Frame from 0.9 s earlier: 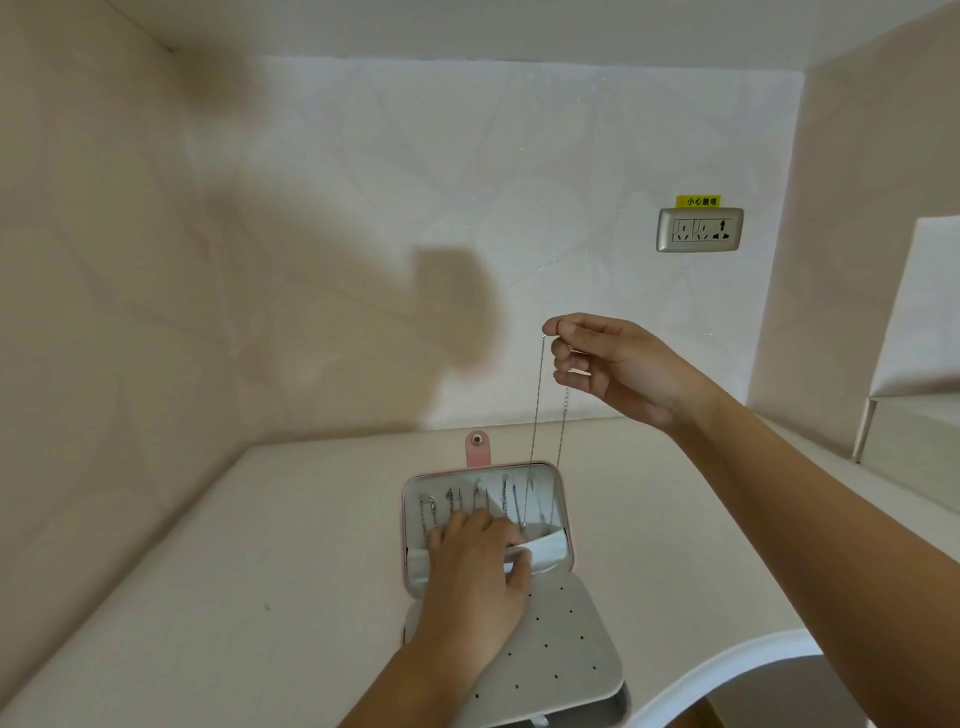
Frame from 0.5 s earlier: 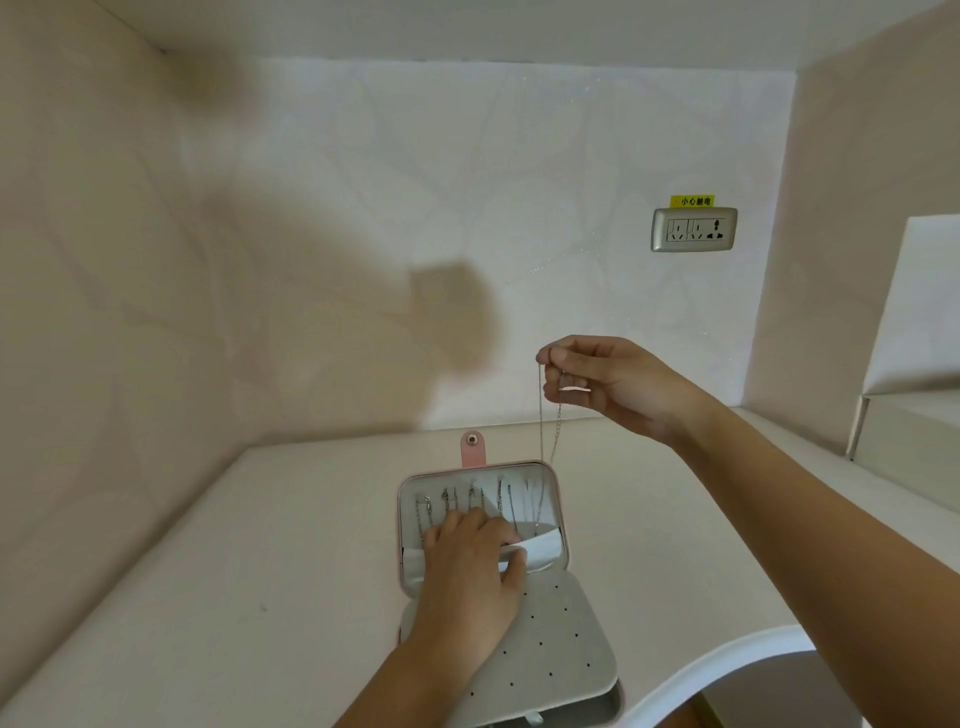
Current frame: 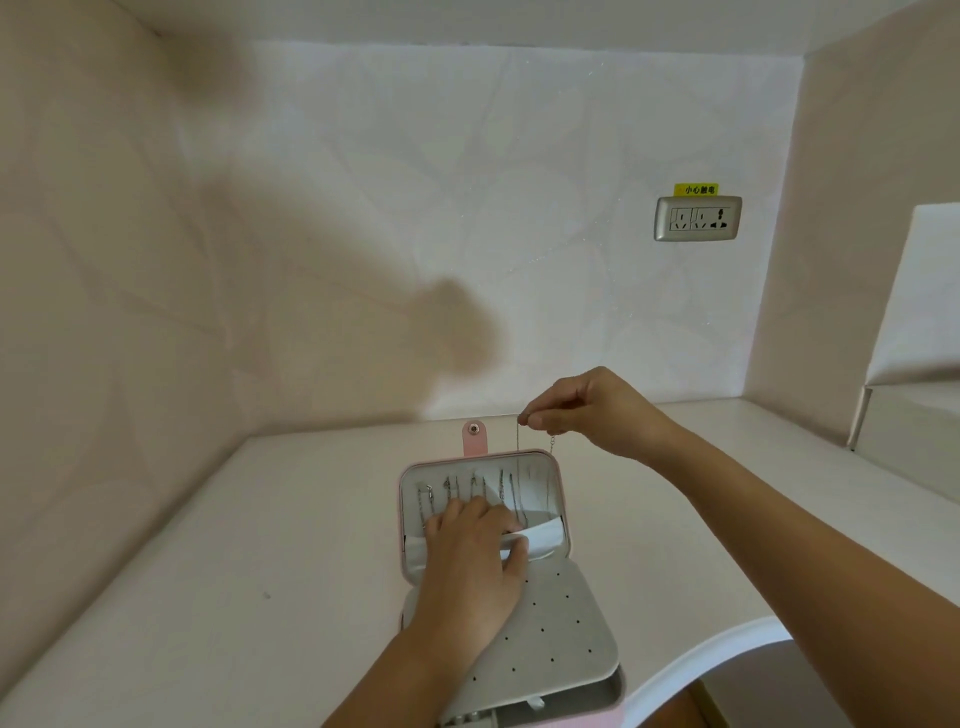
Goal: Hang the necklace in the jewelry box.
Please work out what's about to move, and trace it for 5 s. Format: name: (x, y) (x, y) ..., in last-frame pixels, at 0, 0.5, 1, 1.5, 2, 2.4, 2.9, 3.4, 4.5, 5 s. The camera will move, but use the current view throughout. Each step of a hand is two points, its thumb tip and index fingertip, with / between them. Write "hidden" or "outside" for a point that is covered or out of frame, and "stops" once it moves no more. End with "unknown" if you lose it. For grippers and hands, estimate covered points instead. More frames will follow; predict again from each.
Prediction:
thin silver chain necklace: (535, 477) (541, 492) (531, 493) (531, 495) (536, 527) (536, 527) (536, 527) (536, 527) hidden hidden
pink jewelry box: (504, 591) (504, 594) (504, 591) (503, 593) (502, 606) (500, 622) (498, 632) (479, 576) (491, 599) (491, 597)
left hand: (520, 536)/(517, 532) (520, 524)/(519, 521) (524, 540)/(521, 550) (521, 535)/(518, 534) (512, 517)/(518, 509) (457, 539)/(405, 486) (440, 549)/(438, 534) (383, 451)/(415, 473) (543, 623)/(492, 508) (542, 660)/(491, 502)
right hand: (529, 421)/(521, 418) (527, 458)/(521, 458) (526, 461)/(528, 464) (534, 467)/(528, 463) (559, 539)/(555, 498) (565, 565)/(549, 552) outside/(543, 580) (581, 633)/(576, 565) (571, 625)/(567, 541) (570, 622)/(567, 538)

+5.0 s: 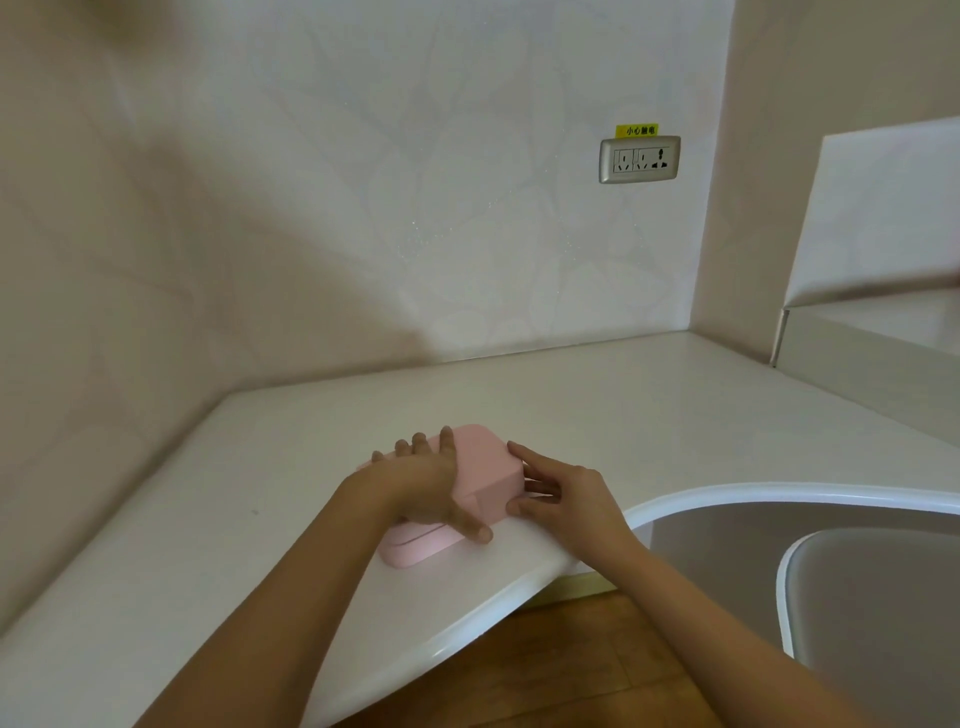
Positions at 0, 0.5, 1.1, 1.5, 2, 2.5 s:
pink jewelry box: (446, 494) (443, 492) (426, 460) (411, 423) (426, 374) (425, 365)
left hand: (487, 536)/(445, 421) (485, 532)/(457, 427) (455, 499)/(453, 421) (425, 454)/(436, 395) (438, 391)/(442, 354) (434, 382)/(437, 345)
right hand: (511, 507)/(509, 443) (513, 507)/(508, 444) (513, 470)/(514, 434) (495, 436)/(511, 410) (489, 404)/(507, 383) (488, 403)/(506, 382)

